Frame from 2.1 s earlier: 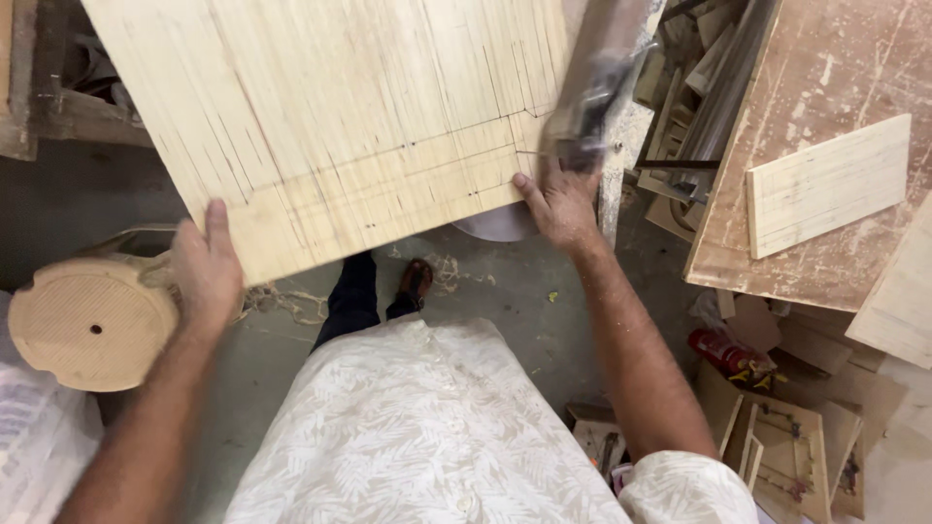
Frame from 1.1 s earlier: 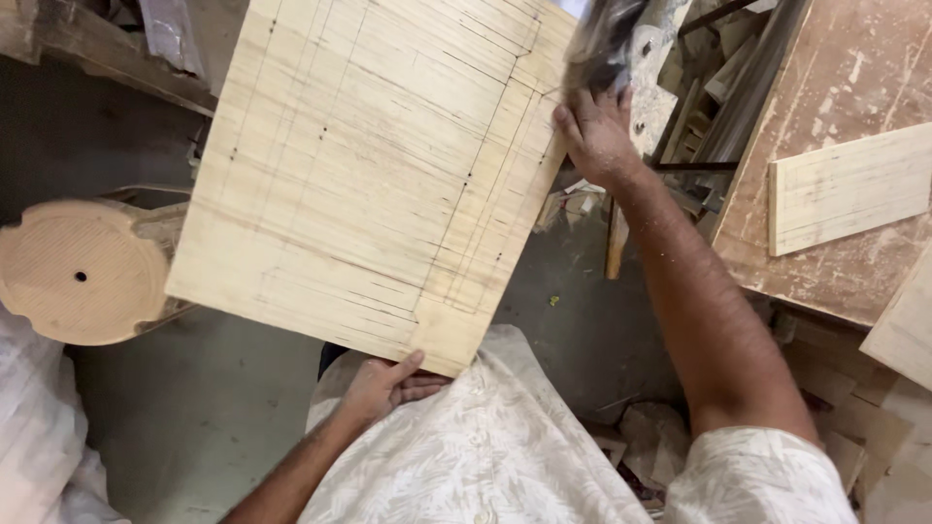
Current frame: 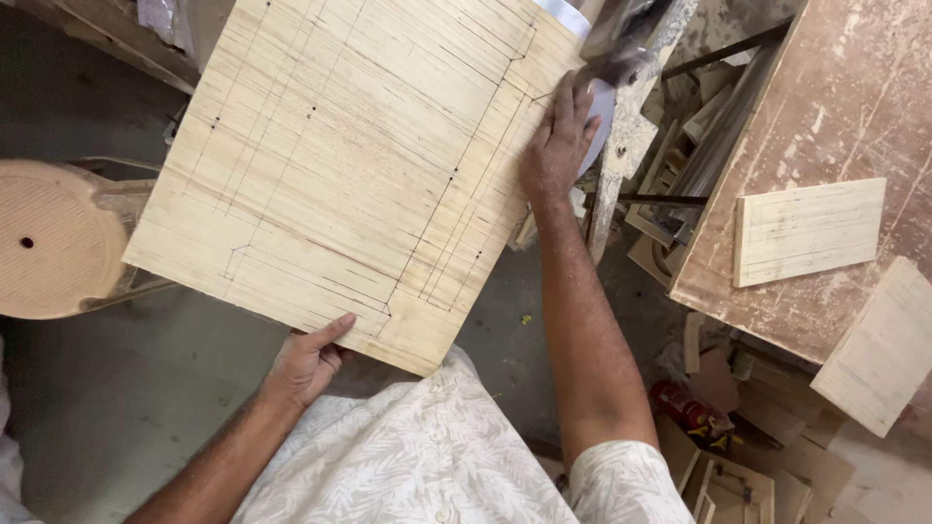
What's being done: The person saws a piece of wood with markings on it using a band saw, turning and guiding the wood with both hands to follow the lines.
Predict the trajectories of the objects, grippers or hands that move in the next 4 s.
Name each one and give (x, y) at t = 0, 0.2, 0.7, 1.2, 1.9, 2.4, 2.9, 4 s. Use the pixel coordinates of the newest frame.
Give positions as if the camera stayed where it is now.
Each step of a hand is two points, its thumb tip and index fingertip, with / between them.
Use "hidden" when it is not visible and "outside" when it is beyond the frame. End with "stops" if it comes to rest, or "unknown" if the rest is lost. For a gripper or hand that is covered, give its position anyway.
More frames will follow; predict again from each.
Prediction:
right hand: (552, 110)/(565, 74) (552, 110)/(568, 73) (553, 109)/(564, 71) (555, 107)/(565, 75) (557, 112)/(563, 88) (554, 105)/(567, 80) (546, 104)/(561, 88) (550, 98)/(554, 98)

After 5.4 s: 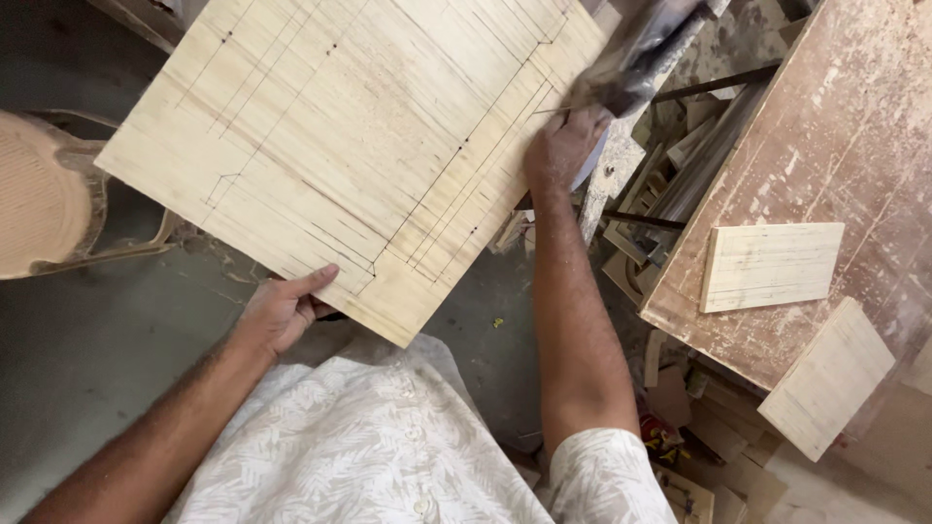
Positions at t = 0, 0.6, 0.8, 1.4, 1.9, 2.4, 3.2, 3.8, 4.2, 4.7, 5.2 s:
left hand: (326, 270)/(331, 259) (333, 278)/(333, 260) (331, 273)/(332, 258) (330, 271)/(328, 249) (336, 270)/(338, 256) (336, 267)/(337, 251) (338, 270)/(338, 251) (341, 267)/(338, 253) (345, 268)/(342, 251) (349, 264)/(348, 253) (350, 262)/(347, 251)
right hand: (560, 111)/(574, 91) (543, 120)/(580, 97) (542, 119)/(566, 107) (545, 109)/(573, 98) (555, 96)/(587, 91) (557, 98)/(586, 89) (568, 95)/(595, 80) (586, 82)/(612, 65) (592, 74)/(618, 54) stops

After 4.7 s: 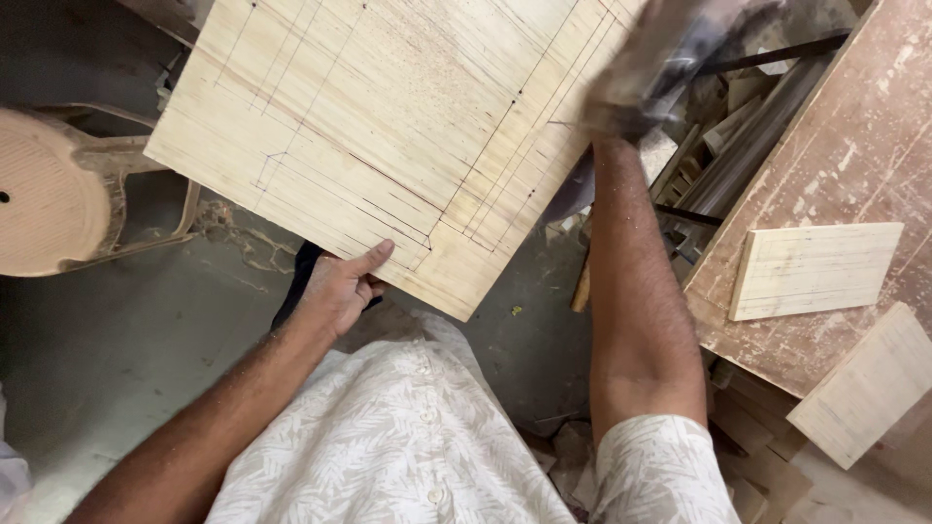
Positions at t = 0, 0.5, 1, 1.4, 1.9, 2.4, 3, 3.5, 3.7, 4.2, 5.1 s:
large plywood board with pencil markings: (396, 105) (399, 101) (399, 96) (408, 93) (364, 99) outside outside outside outside (583, 57) (564, 2)
left hand: (384, 245)/(381, 234) (385, 243)/(381, 231) (385, 240)/(382, 227) (393, 250)/(392, 242) (334, 280)/(338, 263) outside outside unknown
right hand: (642, 41)/(668, 15) (650, 42)/(674, 12) (650, 42)/(671, 9) (644, 40)/(660, 6) (570, 90)/(584, 52) (543, 106)/(564, 92) (486, 131)/(511, 118) (381, 136)/(433, 105) (354, 121)/(407, 80) (429, 190)/(503, 140) (552, 262)/(542, 252)

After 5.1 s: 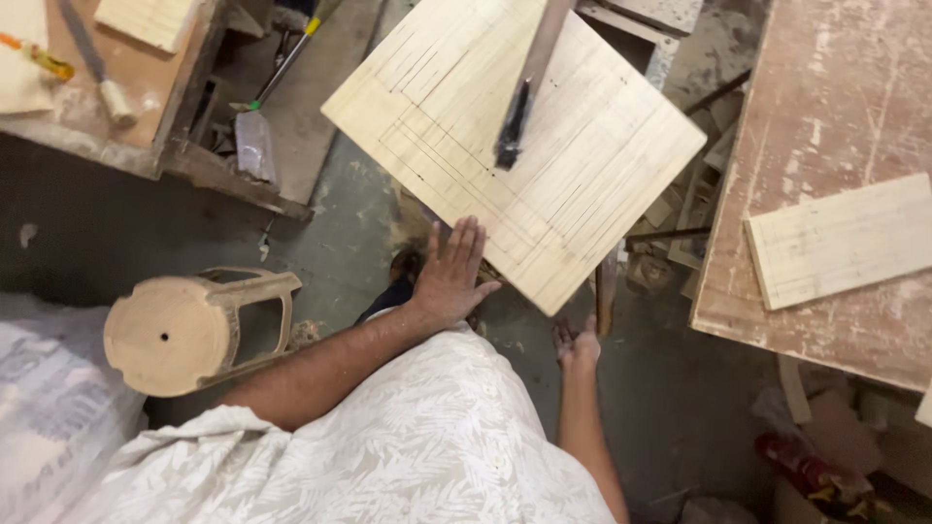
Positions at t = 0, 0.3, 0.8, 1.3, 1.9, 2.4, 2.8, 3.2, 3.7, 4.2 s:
large plywood board with pencil markings: (514, 124) (503, 124) (505, 124) (466, 122) (458, 102) stops
wooden lever handle of the saw: (606, 291) (604, 272) (614, 271) (589, 288) stops
left hand: (497, 284)/(476, 225) (493, 286)/(487, 236) (483, 267)/(478, 243) (446, 161)/(453, 150) (446, 161)/(453, 145) (442, 161)/(452, 145) (440, 163)/(458, 147) (440, 187)/(455, 169) (451, 187)/(466, 175) (404, 112)/(421, 81)
right hand: (600, 314)/(590, 307) (620, 315)/(601, 299) (638, 315)/(616, 307) (639, 320)/(631, 314) (540, 89)/(513, 98) (478, 91)/(514, 86) (491, 65)/(523, 47) (467, 88)/(474, 69) (407, 189)/(424, 147) (494, 165)/(540, 156)

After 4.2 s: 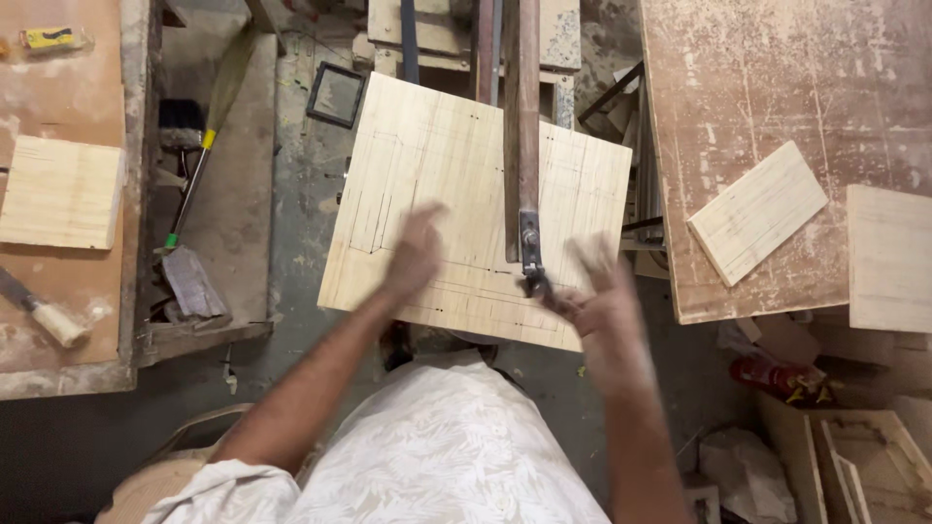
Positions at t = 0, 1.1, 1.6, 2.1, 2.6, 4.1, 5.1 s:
large plywood board with pencil markings: (478, 213) (471, 222) (423, 192) (475, 226) (521, 223) (495, 211) (502, 209)
left hand: (435, 240)/(442, 209) (349, 219)/(365, 206) (395, 253)/(387, 232) (359, 214)/(383, 193) (450, 226)/(454, 212) (483, 240)/(477, 224) (480, 240)/(476, 229)
right hand: (566, 282)/(583, 250) (673, 263)/(641, 271) (535, 308)/(499, 306) (612, 337)/(597, 327) (666, 303)/(655, 299) (596, 335)/(583, 336) (600, 333)/(590, 334)

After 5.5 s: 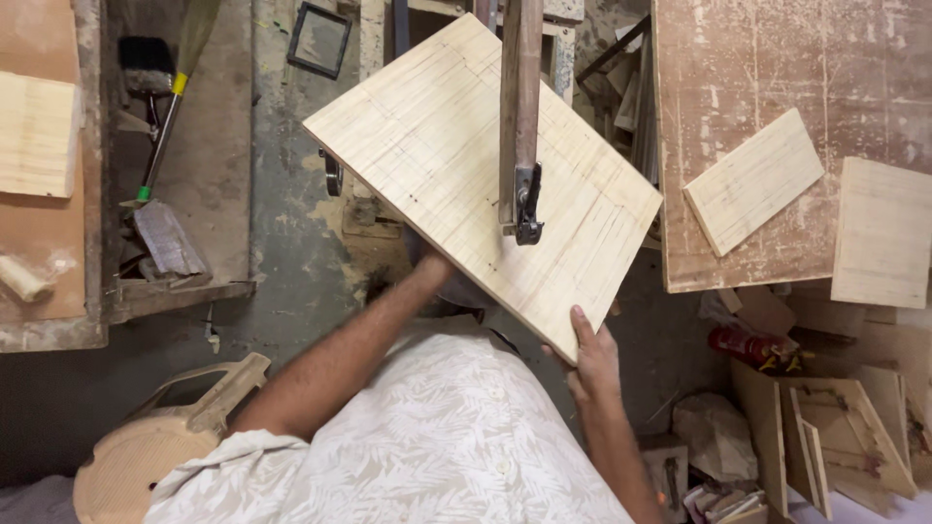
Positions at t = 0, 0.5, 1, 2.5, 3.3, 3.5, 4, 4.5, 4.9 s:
large plywood board with pencil markings: (492, 175) (503, 175) (489, 181) (489, 181) (489, 181) (506, 161) (538, 180) (540, 191) (546, 204)
left hand: (460, 213)/(461, 202) (479, 284)/(477, 281) (487, 250)/(491, 243) (503, 235)/(504, 230) (497, 247)/(494, 215) (499, 239)/(472, 191) (508, 246)/(484, 190) (497, 244)/(491, 186) (492, 221)/(472, 179)
right hand: (579, 307)/(571, 306) (536, 324)/(552, 329) (561, 226)/(568, 192) (539, 181)/(534, 181) (658, 175)/(628, 127) (682, 199)/(665, 196) (619, 269)/(630, 274) (676, 257)/(666, 251) (655, 301)/(637, 302)

